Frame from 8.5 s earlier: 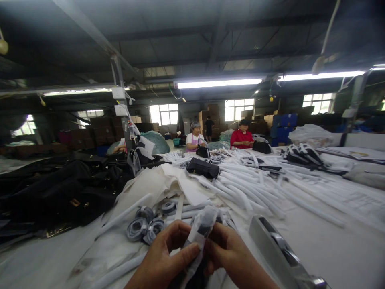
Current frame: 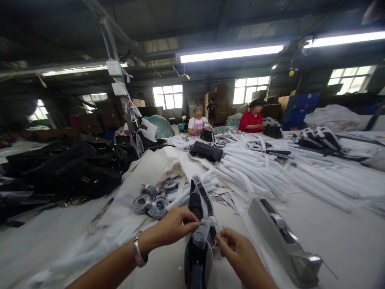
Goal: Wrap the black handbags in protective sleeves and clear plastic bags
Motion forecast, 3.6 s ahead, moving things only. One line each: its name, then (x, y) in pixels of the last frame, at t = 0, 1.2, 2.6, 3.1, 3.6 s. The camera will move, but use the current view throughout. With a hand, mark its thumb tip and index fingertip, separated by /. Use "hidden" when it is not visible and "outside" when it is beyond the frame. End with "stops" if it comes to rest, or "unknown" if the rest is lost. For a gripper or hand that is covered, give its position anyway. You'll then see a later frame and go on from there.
black handbag with wrapped handle: (199, 247) (199, 247) (197, 237) (194, 242) (194, 237)
hang tag with white string: (219, 239) (223, 262) (218, 253) (212, 229) (206, 229)
left hand: (200, 227)/(200, 228) (186, 212)/(188, 218) (190, 219)/(196, 204) (192, 221)/(194, 202) (201, 228)/(205, 200)
right hand: (215, 237)/(220, 247) (212, 242)/(214, 246) (209, 232)/(203, 233) (213, 232)/(210, 227) (202, 230)/(196, 231)

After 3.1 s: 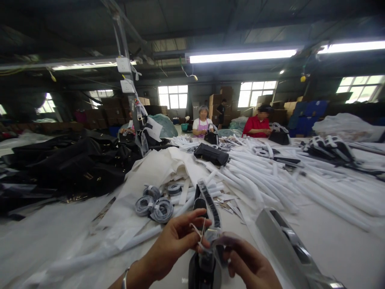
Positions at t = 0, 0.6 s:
left hand: (203, 235)/(204, 212) (212, 242)/(217, 210)
right hand: (227, 249)/(221, 241) (212, 244)/(205, 244)

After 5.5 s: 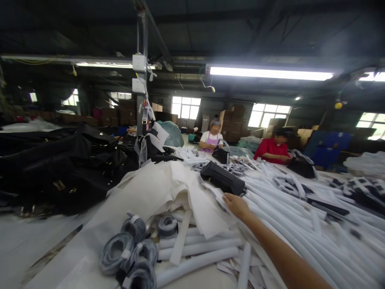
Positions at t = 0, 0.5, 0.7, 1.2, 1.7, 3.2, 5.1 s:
black handbag with gold zipper: (223, 178) (222, 175) (229, 171) hidden hidden hidden hidden
right hand: (221, 201)/(222, 198) (221, 156)/(223, 155) (233, 125)/(232, 129) (290, 197)/(268, 181) unknown

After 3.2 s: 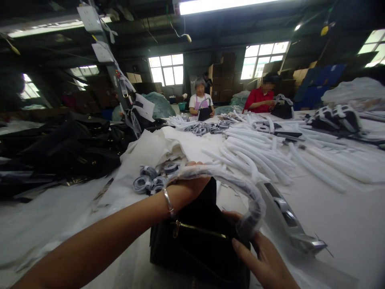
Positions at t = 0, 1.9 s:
black handbag with gold zipper: (199, 241) (194, 249)
right hand: (234, 234)/(228, 212) (228, 219)/(229, 209)

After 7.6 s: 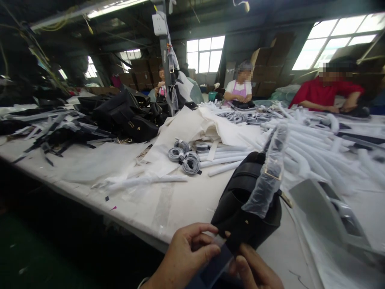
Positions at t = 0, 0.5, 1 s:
small clear plastic sleeve: (215, 263) (230, 249) (228, 239)
left hand: (222, 250)/(218, 233) (240, 223)/(231, 208) (227, 228)/(227, 231)

